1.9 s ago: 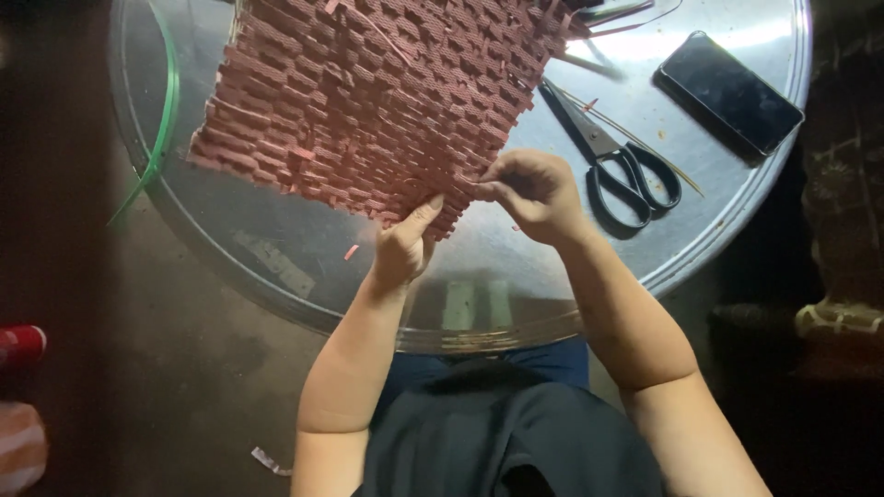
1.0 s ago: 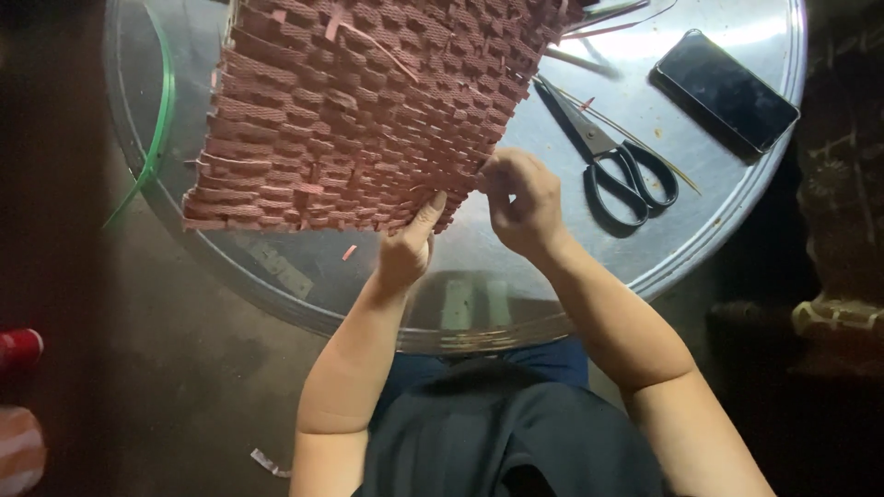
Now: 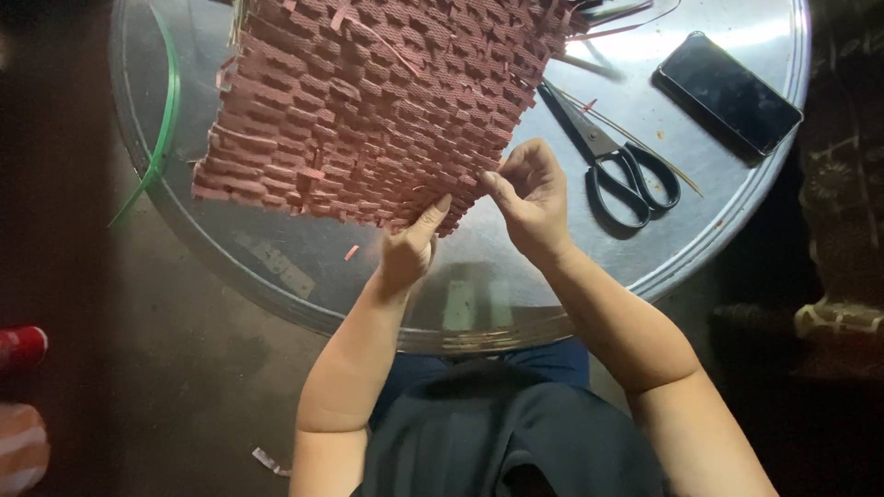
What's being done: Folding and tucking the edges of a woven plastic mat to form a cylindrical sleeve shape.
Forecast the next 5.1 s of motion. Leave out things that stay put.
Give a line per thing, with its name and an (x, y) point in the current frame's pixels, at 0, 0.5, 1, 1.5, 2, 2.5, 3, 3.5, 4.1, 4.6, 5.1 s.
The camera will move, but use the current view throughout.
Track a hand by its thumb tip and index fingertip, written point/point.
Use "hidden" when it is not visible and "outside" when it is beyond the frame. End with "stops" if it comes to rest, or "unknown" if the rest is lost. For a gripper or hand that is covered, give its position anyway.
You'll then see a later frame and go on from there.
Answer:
pink woven plastic mat: (380, 108) (386, 100) (409, 97) (381, 107) (388, 105) (401, 102) (452, 102) (503, 129) (466, 102) (503, 85) (469, 113)
left hand: (448, 203)/(444, 189) (442, 206)/(449, 188) (443, 177)/(446, 181) (444, 204)/(452, 192) (447, 214)/(450, 201) (453, 207)/(457, 199) (462, 218)/(462, 194) (437, 215)/(455, 175) (397, 158)/(407, 154) (471, 178)/(472, 165) (244, 192)/(325, 180)
right hand: (485, 171)/(506, 166) (479, 174)/(501, 156) (489, 183)/(486, 178) (479, 171)/(480, 175) (477, 170)/(484, 176) (471, 167)/(471, 157) (584, 133)/(641, 123) (588, 174)/(602, 132) (507, 142)/(511, 129) (522, 138)/(531, 117) (550, 129)/(551, 94)

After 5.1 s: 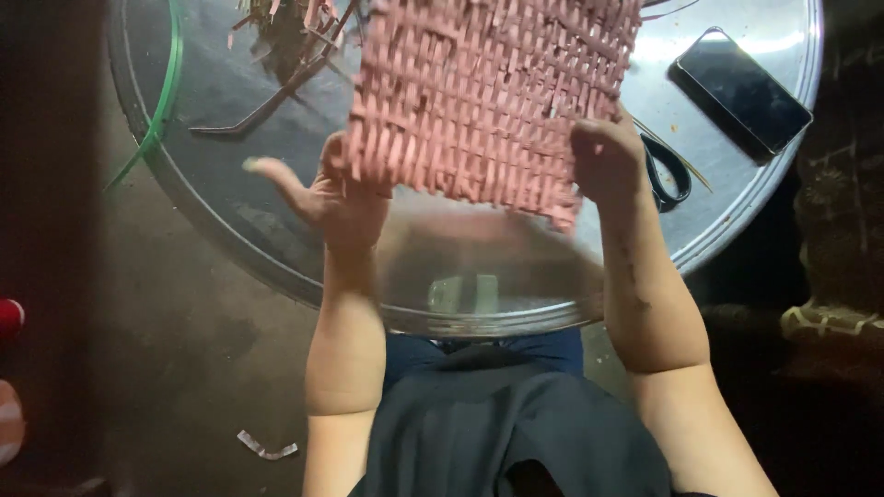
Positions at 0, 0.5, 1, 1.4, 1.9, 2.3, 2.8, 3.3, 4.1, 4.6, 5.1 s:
pink woven plastic mat: (490, 99) (483, 90) (512, 103) (486, 111) (482, 140) (491, 144) (470, 142) (469, 139) (465, 148) (458, 144) (485, 144)
left hand: (255, 167)/(341, 159) (413, 148)/(372, 94) (440, 183)/(452, 149) (440, 179)/(384, 108) (458, 188)/(410, 115) (476, 220)/(424, 123) (483, 193)/(430, 125) (478, 206)/(426, 123) (472, 183)/(437, 132) (470, 188)/(427, 128) (439, 174)/(420, 134)
right hand: (567, 121)/(570, 86) (544, 137)/(537, 106) (554, 132)/(559, 81) (531, 148)/(562, 89) (553, 160)/(546, 100) (556, 169)/(527, 111) (506, 211)/(515, 113) (509, 209)/(527, 123) (474, 212)/(518, 101) (483, 188)/(505, 118) (539, 161)/(594, 119)

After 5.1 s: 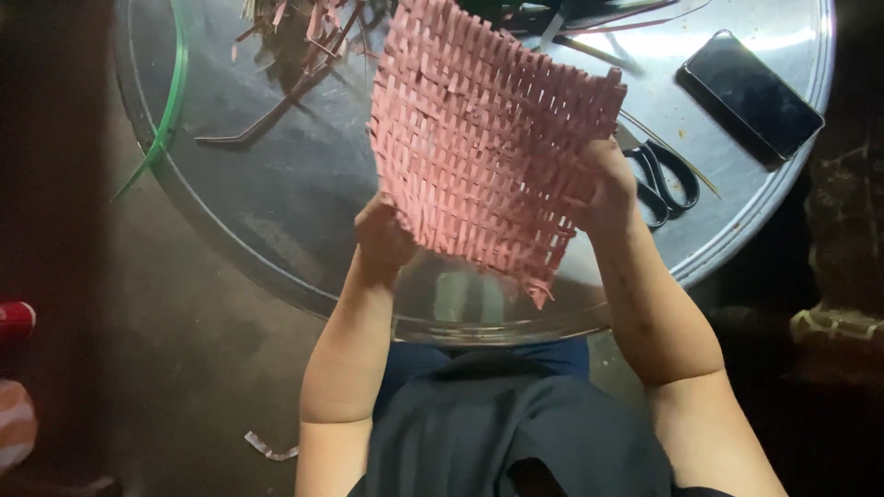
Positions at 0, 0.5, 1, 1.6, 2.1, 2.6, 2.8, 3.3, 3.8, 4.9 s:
pink woven plastic mat: (490, 149) (473, 123) (463, 110) (437, 106) (477, 107) (436, 146) (424, 172) (432, 176) (424, 206) (448, 188)
left hand: (443, 179)/(424, 138) (396, 154)/(396, 139) (427, 173)/(420, 160) (412, 176)/(406, 159) (470, 176)/(468, 153) (373, 218)/(342, 149) (366, 219)/(299, 165) (315, 196)/(329, 205) (358, 157)/(356, 146) (388, 214)/(395, 182)
right hand: (545, 167)/(602, 126) (530, 160)/(530, 136) (536, 139)/(547, 128) (482, 205)/(481, 197) (520, 181)/(526, 175) (518, 198)/(520, 194) (516, 216)/(506, 202) (492, 221)/(496, 207) (508, 249)/(500, 231) (534, 150)/(527, 122)

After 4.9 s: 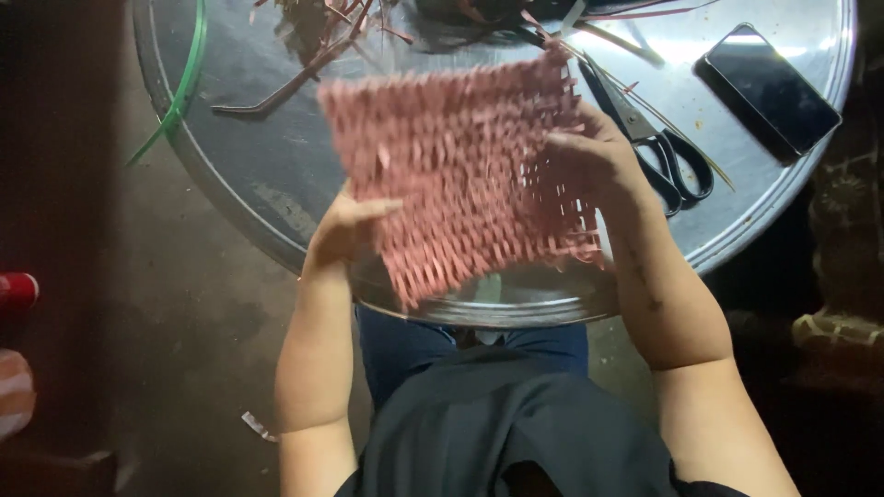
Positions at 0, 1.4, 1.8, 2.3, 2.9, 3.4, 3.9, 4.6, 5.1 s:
pink woven plastic mat: (463, 173) (415, 163) (414, 139) (424, 163) (435, 161) (444, 126) (454, 118) (472, 102) (493, 97)
left hand: (401, 197)/(409, 164) (379, 242)/(377, 215) (400, 207)/(386, 195) (376, 206)/(363, 208) (384, 186)/(372, 188) (438, 205)/(405, 212) (445, 218)/(439, 212) (469, 210)/(456, 186) (463, 197)/(468, 191)
right hand: (551, 138)/(545, 109) (500, 165)/(486, 156) (485, 193)/(498, 134) (502, 213)/(478, 187) (483, 210)/(480, 198) (466, 225)/(468, 214) (471, 209)/(472, 182) (489, 179)/(497, 190) (480, 195)/(495, 211)

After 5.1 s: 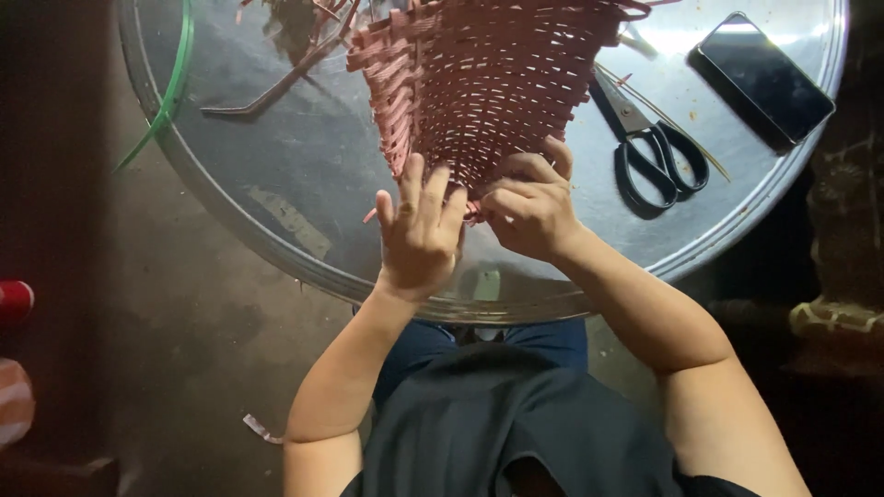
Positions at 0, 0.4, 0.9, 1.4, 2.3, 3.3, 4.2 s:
pink woven plastic mat: (483, 97) (474, 110) (466, 137) (395, 120) (435, 110) (389, 101) (224, 52)
left hand: (456, 199)/(461, 193) (461, 218)/(471, 208) (456, 217)/(462, 197) (410, 172)/(396, 160) (444, 216)/(441, 217) (431, 176)/(416, 184) (276, 142)/(280, 157)
right hand: (473, 197)/(489, 212) (485, 205)/(491, 206) (489, 207)/(498, 150) (495, 188)/(496, 135) (485, 218)/(475, 152) (484, 189)/(476, 138) (489, 91)/(491, 92)

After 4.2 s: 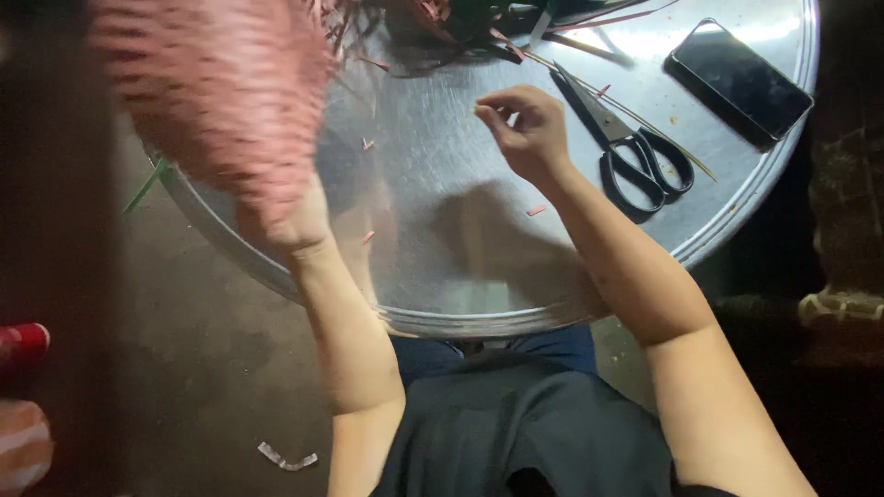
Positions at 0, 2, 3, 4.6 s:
pink woven plastic mat: (221, 90) (328, 71) (273, 64) (141, 118)
bunch of loose pink plastic strips: hidden hidden (367, 14) (356, 59)
left hand: (274, 171)/(278, 184) (398, 144)/(384, 149) (362, 123)/(351, 127) (245, 134)/(227, 128)

